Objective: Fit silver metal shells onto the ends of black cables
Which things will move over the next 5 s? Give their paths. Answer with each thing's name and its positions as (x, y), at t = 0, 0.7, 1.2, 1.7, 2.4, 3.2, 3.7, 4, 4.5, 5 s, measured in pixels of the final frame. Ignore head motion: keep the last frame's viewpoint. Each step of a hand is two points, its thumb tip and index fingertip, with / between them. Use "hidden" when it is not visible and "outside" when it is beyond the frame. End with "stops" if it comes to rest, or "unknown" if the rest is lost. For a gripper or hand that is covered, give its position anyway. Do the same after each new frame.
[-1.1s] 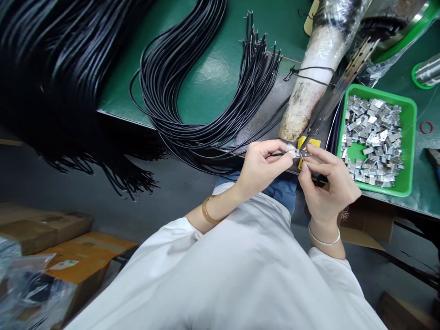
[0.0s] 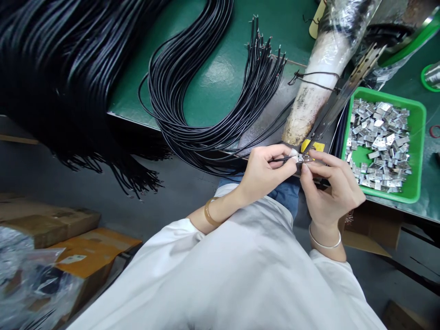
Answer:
black cable: (278, 159) (283, 176) (277, 178) (277, 175) (278, 160) (278, 158) (279, 161) (280, 182) hidden hidden
silver metal shell: (302, 159) (310, 176) (304, 178) (302, 179) (305, 160) (304, 158) (305, 160) (302, 184) hidden hidden
left hand: (300, 161)/(299, 163) (312, 183)/(303, 178) (300, 186)/(303, 183) (301, 188)/(298, 182) (308, 161)/(296, 166) (303, 158)/(294, 165) (303, 159)/(294, 166) (294, 186)/(290, 191) (263, 143)/(266, 138) (261, 143)/(261, 142)
right hand: (304, 167)/(305, 168) (310, 178)/(314, 178) (311, 168)/(314, 169) (307, 172)/(312, 172) (305, 171)/(308, 172) (302, 176)/(304, 178) (302, 176)/(304, 176) unknown

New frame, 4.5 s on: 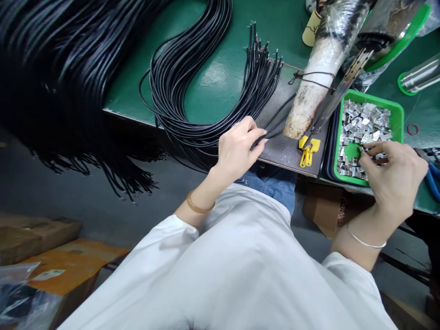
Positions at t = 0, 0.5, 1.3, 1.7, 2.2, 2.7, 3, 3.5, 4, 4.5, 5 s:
black cable: (272, 136) (273, 140) (281, 172) (277, 163) (278, 166) (281, 172) (280, 168) (280, 160) (281, 155) (282, 150) (282, 150)
silver metal shell: hidden hidden (342, 167) (313, 160) (300, 159) (295, 163) (299, 158) (318, 160) (304, 156) (303, 151) (304, 150)
thin silver solder wire: hidden hidden hidden (337, 124) (333, 116) (336, 119) (328, 119) hidden hidden hidden hidden
left hand: (264, 139)/(266, 135) (262, 140)/(262, 139) (306, 181)/(299, 182) (297, 165)/(292, 166) (299, 171)/(295, 171) (302, 185)/(296, 189) (299, 179)/(298, 174) (305, 167)/(301, 164) (304, 160)/(302, 160) (302, 153)/(299, 154) (301, 150)/(299, 155)
right hand: (365, 155)/(368, 155) (352, 153)/(354, 152) (343, 168)/(353, 173) (313, 169)/(313, 168) (303, 169)/(302, 166) (298, 176)/(298, 174) (302, 171)/(303, 167) (318, 169)/(324, 169) (305, 169)/(310, 170) (303, 166)/(307, 165) (303, 163)/(306, 163)

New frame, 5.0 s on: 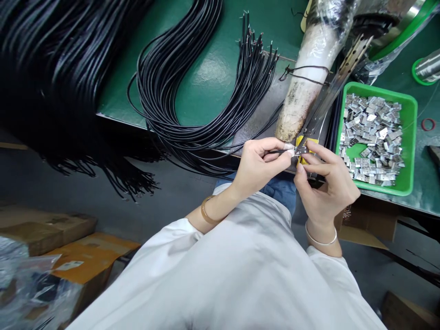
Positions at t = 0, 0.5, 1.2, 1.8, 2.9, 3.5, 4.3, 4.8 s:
black cable: (275, 152) (274, 152) (275, 153) (276, 157) (272, 164) (275, 171) (272, 163) (273, 160)
silver metal shell: (298, 152) (299, 153) (299, 153) (299, 157) (300, 166) (301, 173) (303, 158) (302, 153)
left hand: (295, 153)/(293, 158) (295, 157)/(292, 159) (294, 155)/(294, 159) (293, 160)/(292, 163) (300, 169)/(292, 172) (295, 176)/(296, 176) (292, 162)/(294, 164) (294, 159)/(294, 158)
right hand: (298, 166)/(300, 167) (298, 166)/(301, 167) (297, 164)/(299, 165) (302, 167)/(306, 167) (302, 170)/(306, 170) (307, 164)/(313, 165) (353, 175)/(375, 166) (303, 161)/(304, 161)

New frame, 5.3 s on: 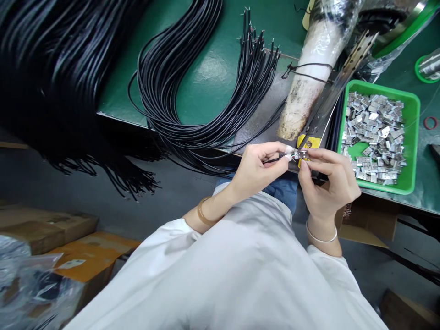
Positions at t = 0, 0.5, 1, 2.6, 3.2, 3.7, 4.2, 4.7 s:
black cable: (274, 159) (278, 178) (272, 161) hidden hidden hidden hidden hidden
silver metal shell: (301, 155) (304, 172) (302, 157) hidden hidden hidden hidden hidden
silver metal shell: hidden hidden hidden hidden hidden (347, 170) (302, 157) (297, 165)
left hand: (291, 159)/(294, 158) (297, 177)/(298, 180) (293, 159)/(292, 162) (266, 146)/(266, 139) (256, 173)/(261, 155) (291, 167)/(295, 163) (301, 175)/(293, 174) (301, 181)/(288, 188)
right hand: (302, 164)/(305, 166) (308, 165)/(314, 166) (324, 170)/(336, 166) unknown

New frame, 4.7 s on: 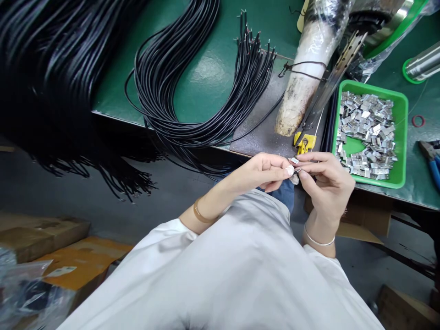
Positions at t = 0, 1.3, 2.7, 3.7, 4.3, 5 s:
black cable: (275, 170) (271, 155) (274, 154) (275, 150) (275, 152) (277, 156)
silver metal shell: (294, 160) (295, 154) (296, 153) (297, 149) (299, 150) (303, 154)
left hand: (299, 175)/(286, 183) (300, 157)/(291, 160) (295, 157)/(290, 160) (296, 149)/(292, 153) (297, 155)/(290, 155) (302, 158)/(293, 160)
right hand: (297, 171)/(298, 169) (297, 166)/(299, 169) (299, 161)/(298, 163) (299, 159)/(301, 158) (355, 167)/(374, 159) (311, 162)/(317, 161)

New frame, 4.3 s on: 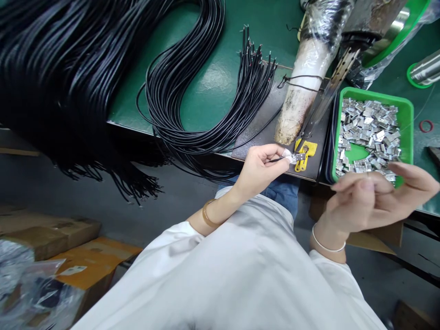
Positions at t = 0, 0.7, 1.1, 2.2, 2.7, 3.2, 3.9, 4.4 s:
black cable: (275, 159) (277, 164) (277, 169) (272, 157) (272, 161) (277, 187) hidden hidden
silver metal shell: (299, 158) (302, 162) (304, 173) (298, 154) (295, 159) (292, 185) hidden hidden
black cable: hidden hidden hidden hidden hidden hidden (223, 100) (279, 182)
thin silver solder wire: hidden hidden hidden hidden (326, 123) (367, 129) (362, 94) (347, 152)
left hand: (297, 162)/(290, 163) (301, 166)/(293, 167) (301, 177)/(299, 179) (293, 153)/(287, 164) (293, 159)/(287, 165) (283, 191)/(285, 190) (243, 121)/(242, 128) (303, 187)/(309, 180)
right hand: (355, 177)/(373, 169) (311, 170)/(317, 170) (306, 174)/(312, 175) (297, 163)/(298, 163) (295, 170)/(297, 170) (398, 174)/(399, 165) (355, 162)/(359, 164) (366, 171)/(378, 176)

